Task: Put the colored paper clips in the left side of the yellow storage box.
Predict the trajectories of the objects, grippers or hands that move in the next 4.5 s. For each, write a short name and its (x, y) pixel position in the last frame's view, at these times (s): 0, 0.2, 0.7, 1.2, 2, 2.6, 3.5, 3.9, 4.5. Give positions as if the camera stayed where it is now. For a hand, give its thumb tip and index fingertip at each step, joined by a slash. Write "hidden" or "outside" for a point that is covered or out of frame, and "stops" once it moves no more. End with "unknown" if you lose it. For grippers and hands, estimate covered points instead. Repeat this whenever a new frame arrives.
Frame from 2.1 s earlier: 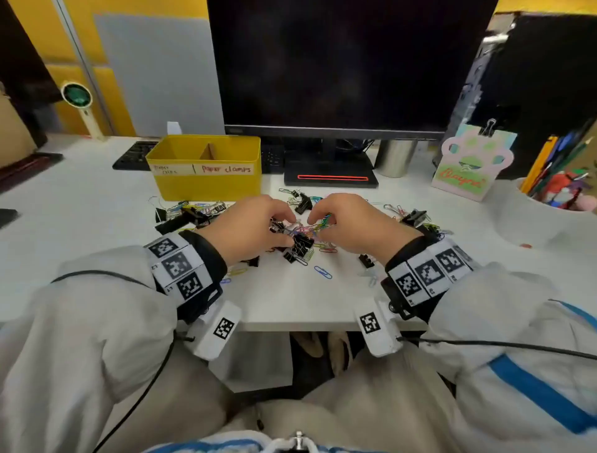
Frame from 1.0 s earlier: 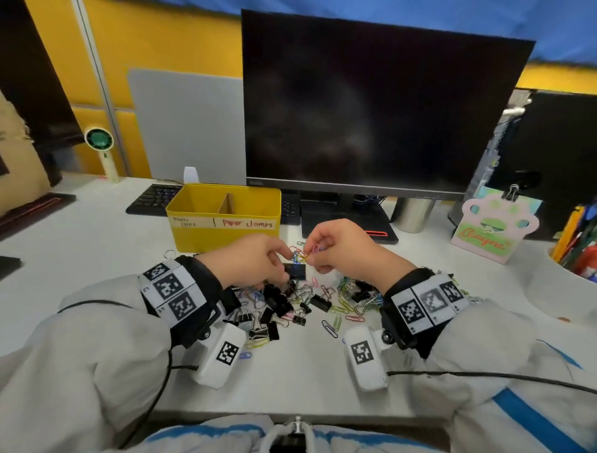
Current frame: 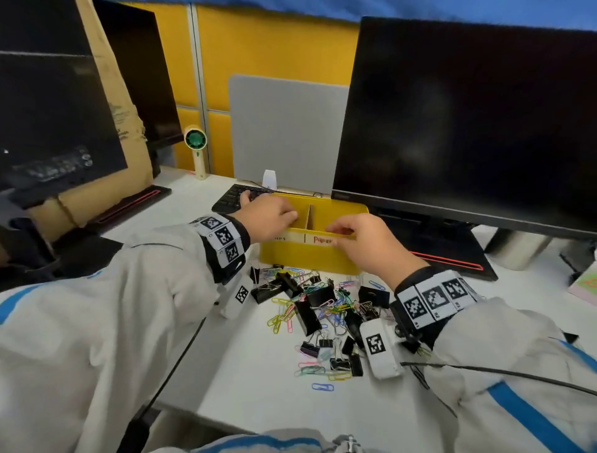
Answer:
large black binder clip: (307, 317) (307, 317) (307, 317) (321, 317) hidden hidden hidden hidden hidden
large black binder clip: (288, 285) (288, 285) (288, 285) (291, 291) (254, 251) (239, 271) hidden hidden hidden
tangle of colored paper clips: hidden hidden (295, 315) (295, 315) (295, 315) (295, 315) (305, 313) (303, 298) (299, 277)
left hand: (296, 210)/(297, 222) (314, 240)/(302, 243) (269, 269)/(279, 274) (315, 271)/(283, 277) (276, 237)/(250, 251) (265, 248)/(249, 247) (307, 339)/(317, 282) (300, 310)/(298, 291) (296, 277)/(295, 272)
right hand: (335, 237)/(327, 228) (316, 265)/(312, 257) (336, 294)/(330, 298) (336, 313)/(336, 305) (323, 264)/(313, 264) (294, 288)/(287, 280) (332, 283)/(324, 271) (352, 269)/(345, 268) (365, 264)/(365, 255)

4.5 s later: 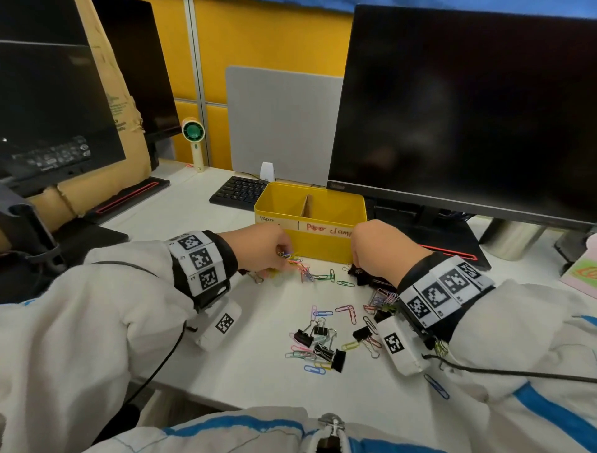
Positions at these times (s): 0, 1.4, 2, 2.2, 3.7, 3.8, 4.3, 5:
small bunch of blue and pink paper clips: (334, 312) (334, 312) (334, 312) (334, 312) (310, 228) (307, 228) hidden hidden
left hand: (291, 265)/(290, 260) (301, 222)/(302, 222) (308, 223)/(308, 221) (307, 307)/(319, 288) (306, 218)/(323, 215) (302, 213)/(317, 214) (300, 206)/(297, 221) (325, 351)/(308, 326)
right hand: (359, 253)/(359, 244) (335, 230)/(327, 233) (323, 281)/(310, 276) (337, 312)/(321, 294) (325, 215)/(303, 211) (331, 207)/(310, 205) (335, 233)/(327, 227) (324, 325)/(331, 321)

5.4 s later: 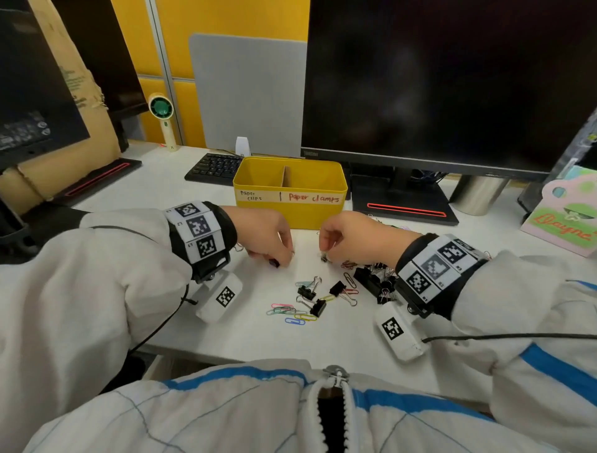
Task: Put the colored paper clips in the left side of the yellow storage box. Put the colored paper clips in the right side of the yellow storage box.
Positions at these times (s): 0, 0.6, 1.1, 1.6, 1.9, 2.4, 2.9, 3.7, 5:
black binder clip: (318, 307) (318, 307) (311, 278) (341, 238) hidden hidden hidden hidden hidden
bunch of green and pink paper clips: (281, 309) (279, 313) (293, 284) (287, 283) (289, 282) (296, 273) (290, 249) hidden hidden
left hand: (289, 263)/(290, 254) (290, 323)/(289, 286) (292, 294)/(287, 279) (277, 243)/(277, 241) (284, 296)/(305, 275) (300, 282)/(296, 271) (305, 216)/(317, 240) (319, 302)/(314, 274) (273, 159)/(276, 168)
right hand: (330, 254)/(323, 251) (315, 292)/(314, 287) (327, 285)/(311, 271) (345, 243)/(325, 237) (326, 286)/(313, 276) (321, 255)/(313, 250) (298, 233)/(296, 227) (316, 294)/(313, 253) (275, 179)/(272, 177)

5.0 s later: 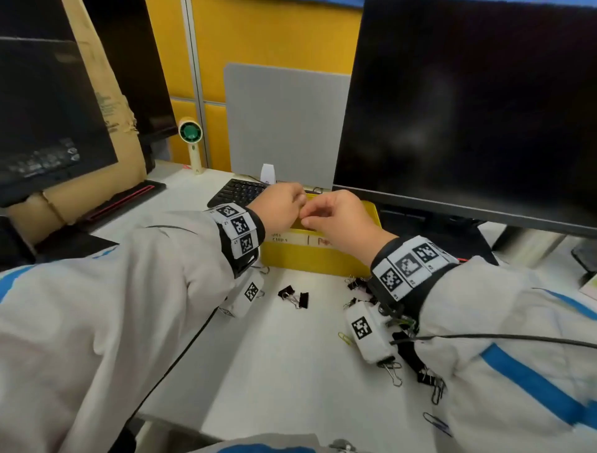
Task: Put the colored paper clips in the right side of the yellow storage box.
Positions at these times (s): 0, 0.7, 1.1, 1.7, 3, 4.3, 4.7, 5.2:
yellow paper clip: (345, 338) (333, 341) hidden hidden hidden hidden hidden hidden
small black binder clip: (303, 300) (303, 300) (298, 296) (281, 291) (270, 255) (292, 260) (301, 257) (297, 299)
pink paper clip: hidden hidden hidden hidden hidden (290, 270) (289, 274) (309, 242)
left hand: (303, 196)/(305, 206) (315, 285)/(302, 272) (289, 299)/(291, 288) (284, 303)/(284, 285) (273, 249)/(281, 262) (284, 265)/(284, 250) (287, 267)/(280, 249) (304, 235)/(300, 221)
right hand: (305, 221)/(301, 218) (352, 352)/(339, 338) (326, 316)/(316, 313) (309, 263)/(300, 276) (271, 265)/(276, 267) (296, 243)/(297, 254) (307, 249)/(309, 267) (315, 206)/(305, 240)

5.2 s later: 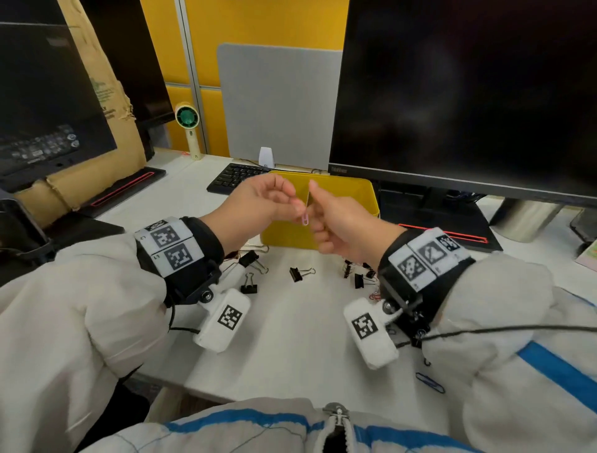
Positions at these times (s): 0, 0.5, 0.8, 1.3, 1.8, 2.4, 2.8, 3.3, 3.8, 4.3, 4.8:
bunch of multicolored paper clips: hidden hidden hidden hidden (392, 286) (392, 286) (392, 286) (397, 272) (405, 249) (370, 256) (366, 258)
left hand: (300, 211)/(295, 197) (286, 204)/(278, 206) (270, 205)/(276, 201) (354, 245)/(359, 244) (363, 286)/(361, 277) (401, 267)/(402, 249) (322, 269)/(319, 265) (399, 292)/(385, 258) (398, 242)/(390, 250) (366, 235)/(370, 240) (356, 261)/(353, 254)
right hand: (310, 183)/(302, 217) (294, 151)/(292, 171) (276, 154)/(265, 180) (365, 216)/(363, 223) (394, 273)/(399, 264) (409, 246)/(413, 237) (391, 270)/(392, 262) (393, 264)/(393, 254) (399, 245)/(398, 244) (419, 238)/(410, 233) (398, 240)/(382, 232)

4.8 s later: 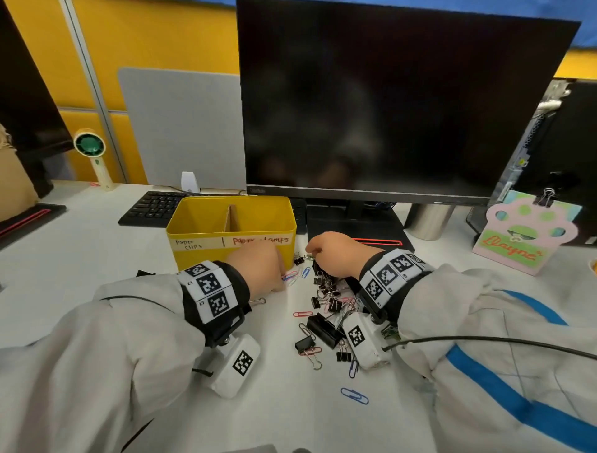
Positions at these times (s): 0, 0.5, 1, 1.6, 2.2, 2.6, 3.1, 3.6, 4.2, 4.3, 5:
bunch of multicolored paper clips: (290, 276) (272, 259) (247, 234) hidden hidden hidden hidden hidden hidden hidden hidden
left hand: (283, 281)/(280, 274) (297, 283)/(287, 277) (255, 216)/(262, 218) (214, 184)/(213, 186) (275, 236)/(274, 234) (275, 235)/(274, 236) (276, 234)/(276, 235) (290, 233)/(293, 231) (301, 231)/(303, 235) (299, 231)/(301, 233) (300, 265)/(317, 267)
right hand: (321, 254)/(308, 248) (316, 266)/(317, 261) (270, 206)/(271, 205) (268, 232)/(262, 238) (319, 225)/(302, 220) (296, 267)/(290, 267) (300, 286)/(291, 262) (308, 282)/(301, 274) (296, 235)/(299, 227) (302, 233)/(300, 225) (334, 283)/(337, 278)

